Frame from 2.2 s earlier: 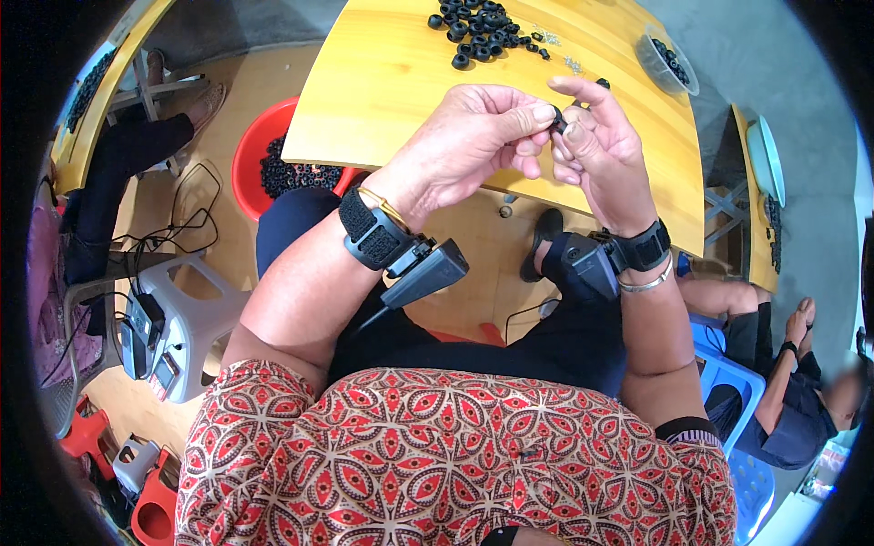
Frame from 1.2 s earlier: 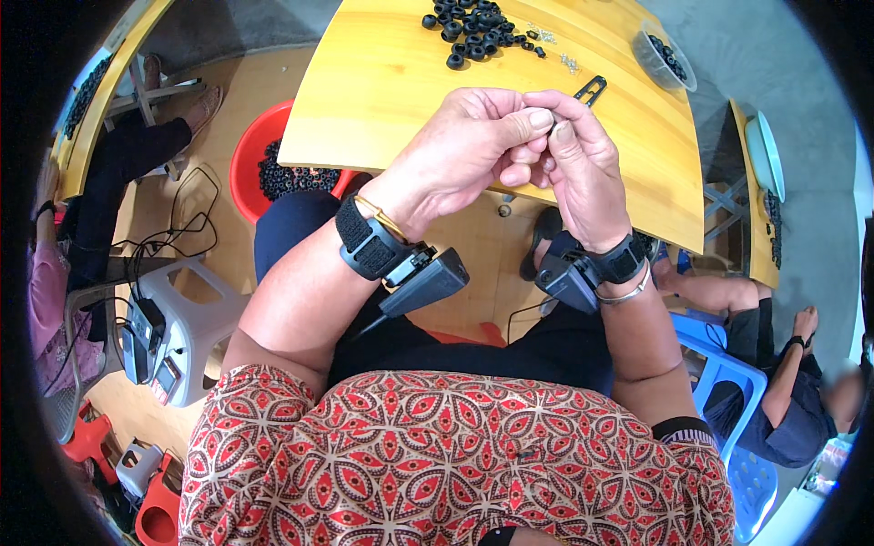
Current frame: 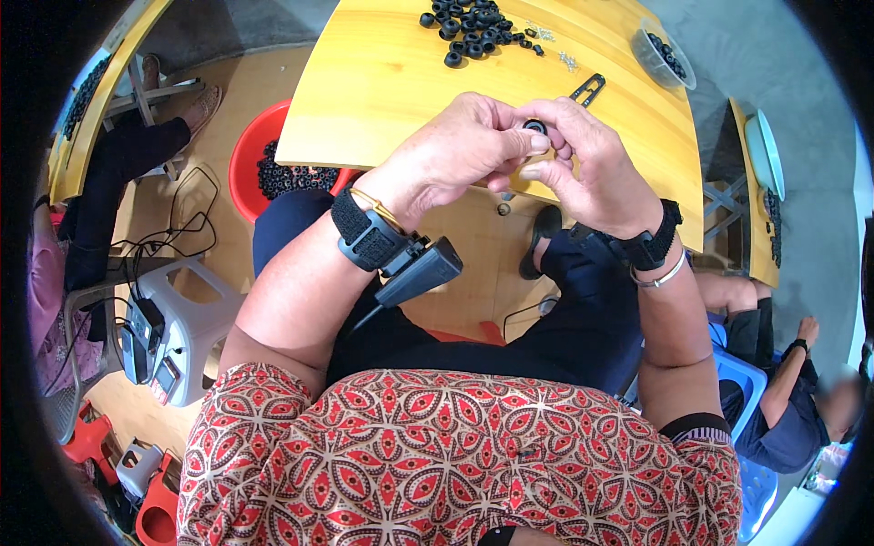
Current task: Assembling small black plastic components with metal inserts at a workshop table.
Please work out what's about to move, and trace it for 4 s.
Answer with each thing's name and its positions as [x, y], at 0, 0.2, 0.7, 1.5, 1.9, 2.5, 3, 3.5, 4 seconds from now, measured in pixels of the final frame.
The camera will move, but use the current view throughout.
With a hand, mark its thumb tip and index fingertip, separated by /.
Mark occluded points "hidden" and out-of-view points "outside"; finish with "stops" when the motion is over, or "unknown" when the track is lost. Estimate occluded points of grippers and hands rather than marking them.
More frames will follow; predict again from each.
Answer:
black plastic cord lock: [535, 130] [536, 129] [546, 124] [541, 121] [547, 117] [561, 104] [561, 115] [559, 132] [561, 117]
left hand: [548, 139]/[547, 153] [544, 134]/[541, 154] [537, 112]/[530, 137] [527, 100]/[534, 118] [533, 103]/[540, 118] [530, 109]/[540, 102] [569, 184]/[582, 78] [569, 184]/[574, 106] [549, 122]/[557, 107]
right hand: [536, 158]/[526, 122] [534, 155]/[526, 119] [534, 146]/[534, 109] [529, 140]/[533, 105] [526, 141]/[533, 105] [539, 126]/[551, 89] [540, 131]/[547, 99] [543, 152]/[545, 120] [557, 134]/[538, 98]

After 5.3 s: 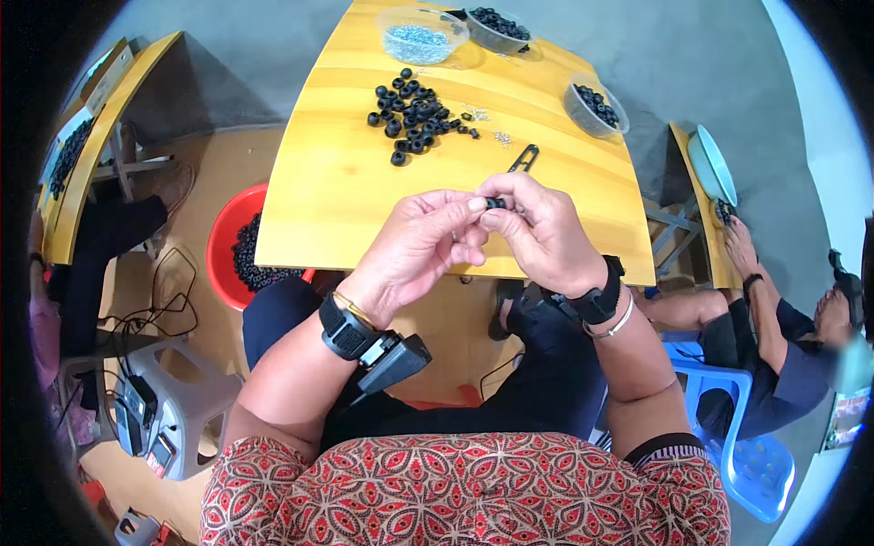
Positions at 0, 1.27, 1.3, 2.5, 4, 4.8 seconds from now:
round black plastic housing: [399, 158] [399, 158] [399, 158] [440, 179] [462, 195] [456, 195]
left hand: [470, 202]/[486, 211] [460, 195]/[474, 209] [460, 195]/[474, 209] [469, 225]/[489, 245] [456, 192]/[468, 199] [449, 189]/[463, 198]
right hand: [494, 213]/[489, 196] [486, 138]/[492, 132] [485, 138]/[491, 133] [454, 184]/[450, 173] [513, 136]/[520, 133] [535, 118]/[539, 119]

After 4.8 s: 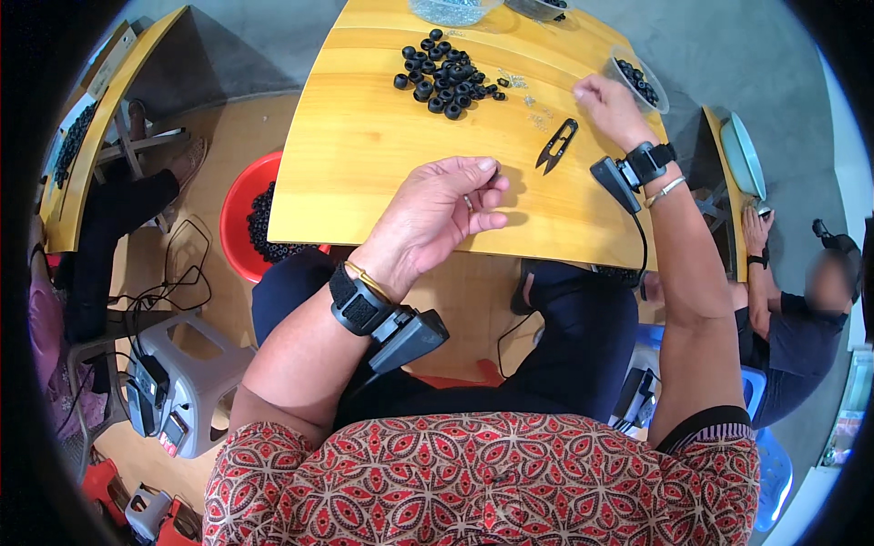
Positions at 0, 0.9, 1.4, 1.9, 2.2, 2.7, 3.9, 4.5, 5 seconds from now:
round black plastic housing: [494, 168] [494, 165] [499, 170] [487, 169] [495, 164] [517, 150] [529, 163] [522, 157] [514, 150]
small black plastic plunger: hidden hidden hidden hidden hidden [577, 156] [574, 164] [562, 155] [553, 148]
small metal spring: hidden [525, 157] [522, 168] [520, 178] [532, 168] [558, 148] [546, 159] [528, 156] [520, 148]
left hand: [484, 160]/[498, 170] [482, 156]/[499, 168] [490, 156]/[504, 167] [479, 154]/[497, 164] [481, 155]/[496, 166] [504, 150]/[528, 136] [518, 163]/[528, 152] [502, 152]/[527, 151] [499, 145]/[520, 147]
right hand: [572, 89]/[575, 90] [561, 95]/[568, 89] [561, 95]/[565, 94] [529, 169]/[531, 155] [526, 170]/[525, 163] [548, 156]/[555, 149] [541, 162]/[545, 152] [579, 135]/[557, 134] [560, 143]/[537, 133]

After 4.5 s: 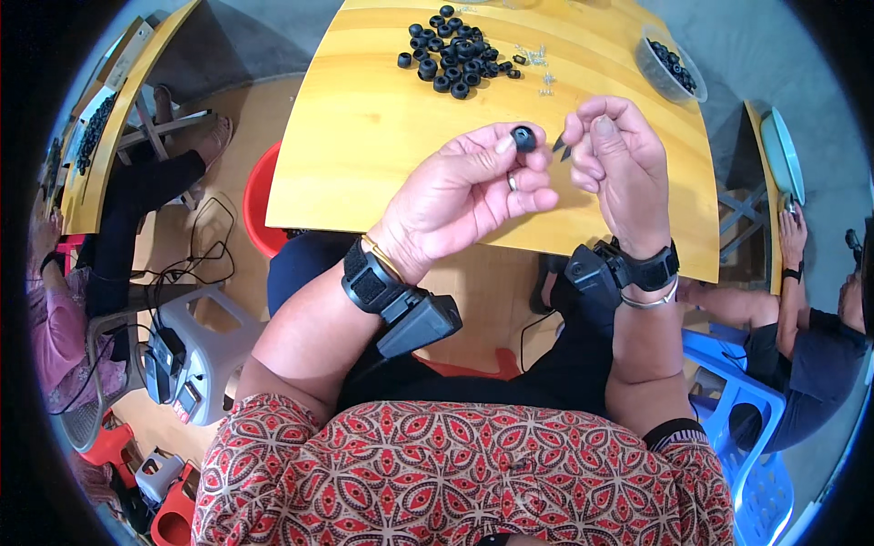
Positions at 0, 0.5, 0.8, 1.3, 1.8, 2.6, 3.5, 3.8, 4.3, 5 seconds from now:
small black plastic plunger: [579, 139] [569, 131] [571, 132] [560, 128] [556, 132] [547, 132] [551, 131] [547, 134] [550, 149] [547, 154]
left hand: [506, 134]/[536, 133] [504, 127]/[529, 128] [508, 130]/[533, 124] [519, 137]/[537, 127] [521, 138]/[539, 127] [525, 142]/[541, 127] [517, 137]/[533, 122] [520, 139]/[532, 126] [525, 145]/[541, 131] [523, 146]/[539, 128]
right hand: [598, 117]/[574, 115] [577, 126]/[552, 114] [572, 133]/[544, 114] [559, 139]/[554, 115] [563, 135]/[550, 117] [552, 135]/[546, 126] [547, 141]/[550, 134] [546, 144]/[551, 135] [551, 154]/[554, 148] [542, 160]/[553, 157]

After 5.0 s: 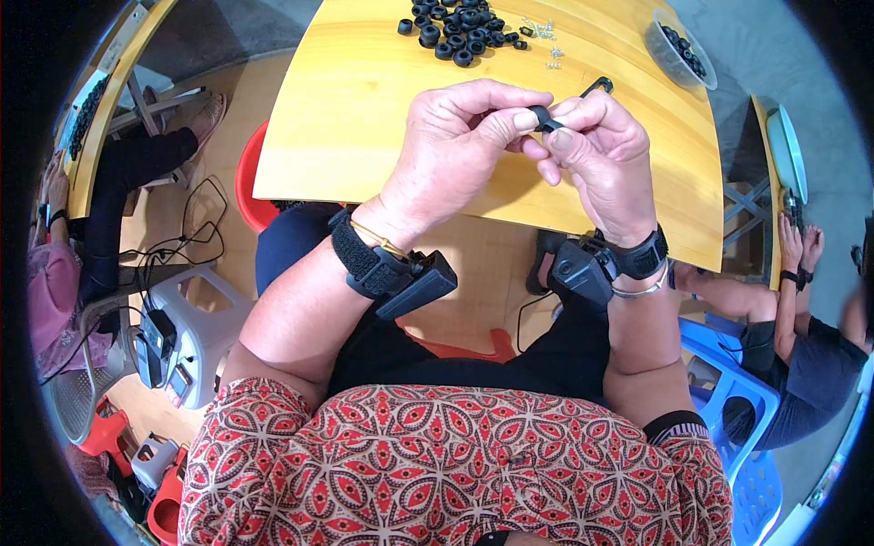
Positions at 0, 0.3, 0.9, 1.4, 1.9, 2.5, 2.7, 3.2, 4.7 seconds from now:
small black plastic plunger: [553, 126] [549, 127] [549, 125] [546, 137] hidden hidden hidden [536, 133] hidden
left hand: [528, 116]/[546, 99] [527, 117]/[544, 96] [529, 115]/[542, 99] [530, 118]/[545, 113] [529, 116]/[540, 109] [529, 122]/[538, 118] [521, 110]/[536, 115] [516, 103]/[529, 116] [515, 100]/[525, 100]
right hand: [548, 132]/[560, 129] [545, 132]/[557, 130] [542, 130]/[552, 127] [536, 143]/[529, 107] [525, 137]/[528, 102] [523, 143]/[522, 103] [524, 142]/[525, 107] [516, 138]/[523, 103] [530, 122]/[543, 127]

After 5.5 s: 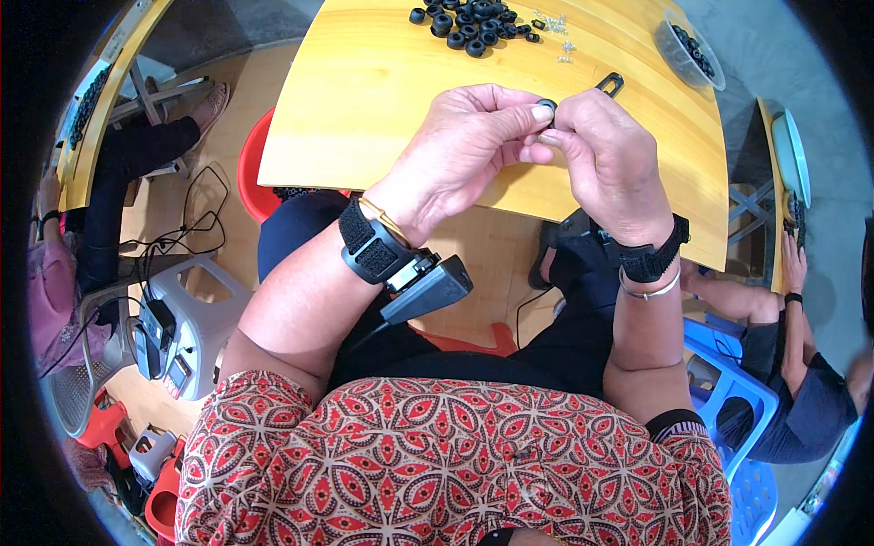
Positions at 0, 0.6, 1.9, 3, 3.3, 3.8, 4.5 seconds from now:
small black plastic plunger: hidden [549, 119] [556, 114] [567, 113] [578, 111] [571, 108] [572, 125]
left hand: [535, 105]/[545, 107] [530, 96]/[548, 100] [532, 97]/[550, 97] [544, 109]/[564, 109] [535, 100]/[554, 111] [539, 103]/[555, 109] [549, 111]/[565, 106]
right hand: [557, 135]/[554, 121] [554, 122]/[562, 114] [561, 114]/[564, 114] [569, 113]/[570, 108] [584, 107]/[578, 105] [571, 109]/[574, 110] [571, 128]/[580, 127]

